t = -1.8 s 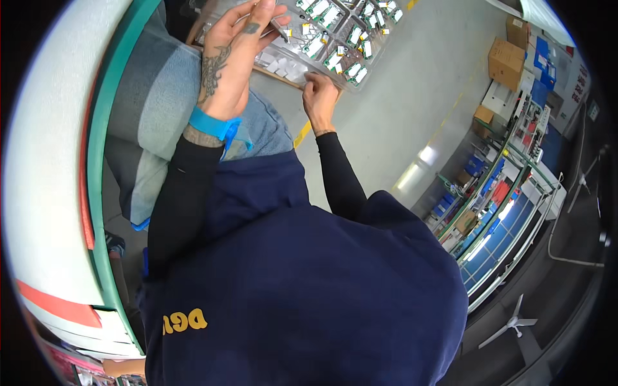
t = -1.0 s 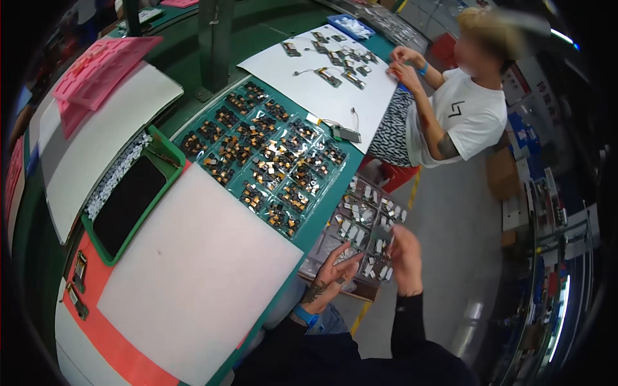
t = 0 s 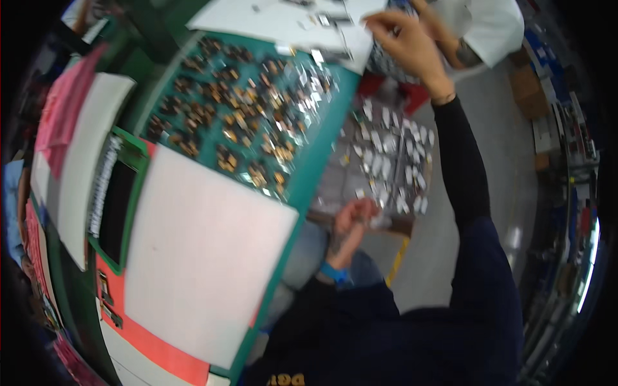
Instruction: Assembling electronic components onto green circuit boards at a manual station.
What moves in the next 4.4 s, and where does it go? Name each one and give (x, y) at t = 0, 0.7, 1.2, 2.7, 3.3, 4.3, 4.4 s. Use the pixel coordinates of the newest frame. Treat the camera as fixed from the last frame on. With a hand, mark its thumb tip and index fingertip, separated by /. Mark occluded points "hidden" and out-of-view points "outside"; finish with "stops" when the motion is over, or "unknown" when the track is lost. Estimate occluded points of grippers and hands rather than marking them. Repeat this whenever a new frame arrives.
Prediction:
green circuit board with battery and wired speaker: hidden hidden (352, 165) (372, 186) (363, 187) (355, 183) (351, 182)
left hand: (369, 201)/(374, 196) (370, 198)/(374, 194) (351, 195)/(335, 180) (360, 210)/(369, 205) (361, 193)/(361, 177) (359, 187)/(360, 172) (355, 186)/(357, 173)
right hand: (387, 17)/(387, 11) (334, 113)/(342, 112) (364, 151)/(357, 149) (372, 209)/(369, 204) (367, 198)/(363, 192) (366, 192)/(364, 188) (364, 192)/(361, 189)

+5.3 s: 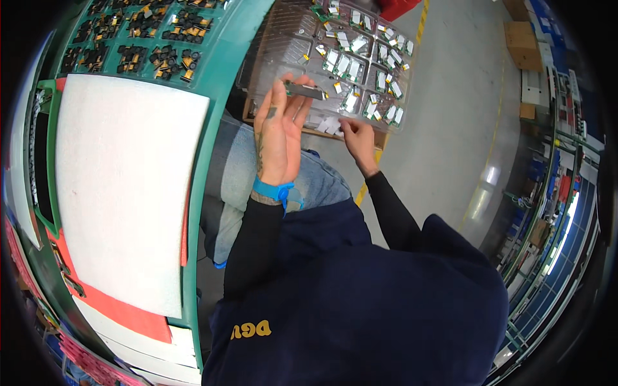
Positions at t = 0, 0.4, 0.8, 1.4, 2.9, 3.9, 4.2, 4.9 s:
green circuit board with battery and wired speaker: (304, 92) (323, 98) outside outside stops
green circuit board with battery and wired speaker: hidden hidden hidden hidden (125, 313) (115, 327) (104, 325) (118, 336)
small black camera module with ribbon: hidden hidden hidden hidden hidden hidden (92, 201) (114, 331)
left hand: (285, 84)/(297, 72) (297, 89)/(309, 78) (260, 85)/(292, 76) (258, 83)/(291, 80) (131, 329)/(107, 268) (112, 324)/(108, 309) (100, 320)/(102, 302) (105, 339)/(111, 319)
right hand: (348, 118)/(342, 123) (336, 89)/(320, 88) outside unknown

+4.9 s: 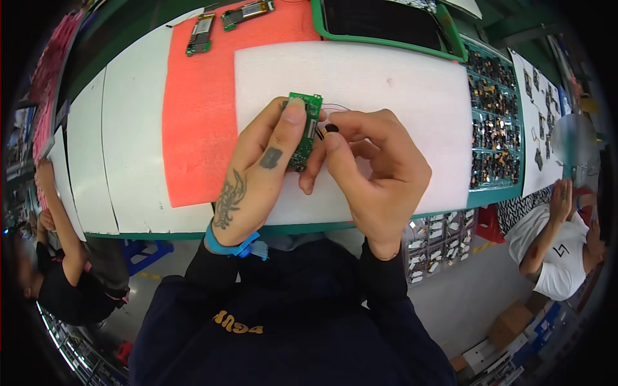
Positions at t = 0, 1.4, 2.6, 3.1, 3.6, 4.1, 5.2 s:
green circuit board with battery and wired speaker: (519, 73) (519, 73) (519, 73) (519, 73) (519, 73) (521, 71) (318, 128)
green circuit board with battery and wired speaker: (303, 128) (309, 127) (251, 145) (317, 168) hidden hidden hidden
small black camera module with ribbon: (327, 129) (331, 136) (279, 144) hidden hidden hidden hidden
left hand: (297, 102)/(327, 119) (306, 106)/(329, 120) (242, 124)/(277, 122) (340, 189)/(327, 178) (55, 171)/(46, 145) (81, 166)/(79, 135) (387, 120)/(373, 130)
right hand: (326, 149)/(335, 128) (332, 158)/(336, 133) (288, 165)/(280, 140) (357, 194)/(362, 168) (528, 150)/(530, 144) (533, 79)/(540, 80) (508, 130)/(506, 124)

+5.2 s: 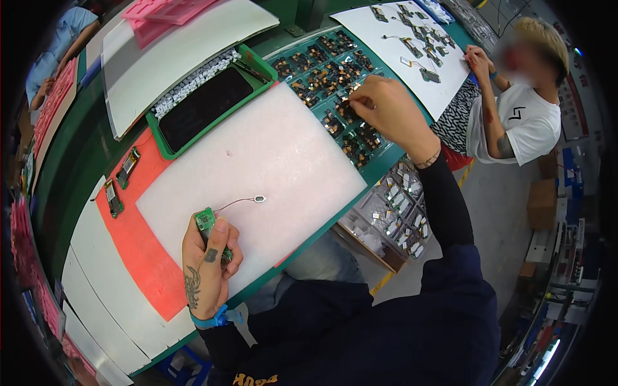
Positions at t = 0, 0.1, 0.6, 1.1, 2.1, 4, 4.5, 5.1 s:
green circuit board with battery and wired speaker: (211, 234) (207, 235) (188, 267) (188, 274) hidden hidden hidden hidden
green circuit board with battery and wired speaker: (429, 74) (429, 74) (429, 74) hidden hidden (203, 219) (227, 207) (240, 205)
small black camera module with ribbon: (350, 101) (346, 92) (224, 244) (221, 246) hidden hidden hidden hidden
small black camera module with ribbon: hidden hidden hidden hidden hidden hidden (301, 88) (250, 216)
left hand: (220, 219)/(225, 226) (218, 221)/(222, 228) (198, 240)/(221, 237) (187, 240)/(220, 237) (81, 353)/(71, 344) (197, 229)/(201, 227) (207, 225)/(211, 232) (191, 238)/(211, 233)
right hand: (360, 103)/(356, 99) (352, 101)/(346, 96) (238, 247)/(227, 236) (234, 252)/(222, 242) (259, 234)/(261, 231) (309, 92)/(309, 86) (310, 93)/(311, 88) (257, 216)/(251, 205)

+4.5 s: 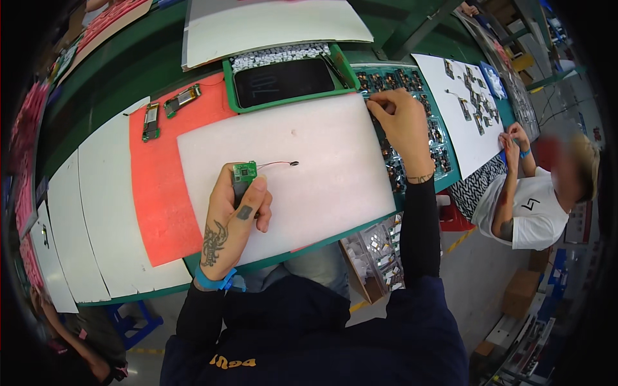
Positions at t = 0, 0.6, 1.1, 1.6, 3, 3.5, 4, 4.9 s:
green circuit board with battery and wired speaker: (244, 182) (238, 199) (252, 207) (256, 203) hidden hidden hidden hidden
green circuit board with battery and wired speaker: hidden hidden hidden hidden hidden (460, 123) (408, 168) (256, 166)
small black camera module with ribbon: (369, 99) (302, 185) (264, 204) (268, 203) hidden hidden hidden hidden
left hand: (261, 177)/(259, 187) (238, 184)/(254, 188) (242, 185)/(271, 183) (248, 188)/(272, 184) (88, 254)/(79, 236) (235, 258)/(236, 232) (326, 232)/(324, 214) (261, 164)/(267, 151)
right hand: (375, 106)/(376, 103) (308, 187)/(308, 175) (275, 219)/(268, 205) (275, 213)/(268, 200) (449, 131)/(450, 123) (464, 127)/(462, 122) (416, 178)/(418, 161) (403, 104)/(401, 103)

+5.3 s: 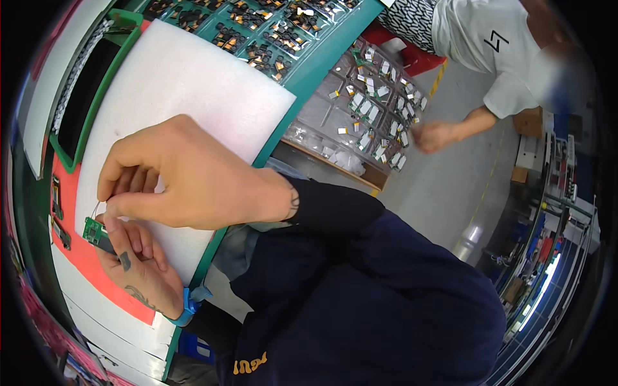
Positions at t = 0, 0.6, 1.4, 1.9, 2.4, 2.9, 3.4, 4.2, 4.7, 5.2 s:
green circuit board with battery and wired speaker: (101, 236) (95, 267) (107, 266) (110, 311) hidden hidden hidden hidden hidden hidden
green circuit board with battery and wired speaker: hidden hidden hidden hidden hidden hidden outside (101, 276) (97, 254) (94, 229)
small black camera module with ribbon: (102, 205) (93, 242) (117, 255) hidden hidden hidden hidden hidden hidden hidden
small black camera module with ribbon: hidden hidden hidden hidden hidden hidden hidden hidden (185, 40) (197, 4)
left hand: (106, 221)/(107, 206) (102, 247)/(105, 237) (82, 268)/(115, 245) (114, 316)/(121, 302) (116, 361)/(108, 361) (106, 358)/(95, 352) (221, 266)/(177, 230) (92, 270)/(93, 222) (83, 244)/(87, 214) (96, 208)/(104, 197)
right hand: (126, 210)/(121, 205) (120, 230)/(112, 222) (134, 256)/(111, 253) (143, 300)/(121, 295) (146, 239)/(132, 238) outside outside (171, 165)/(152, 151) (197, 32)/(192, 30) outside

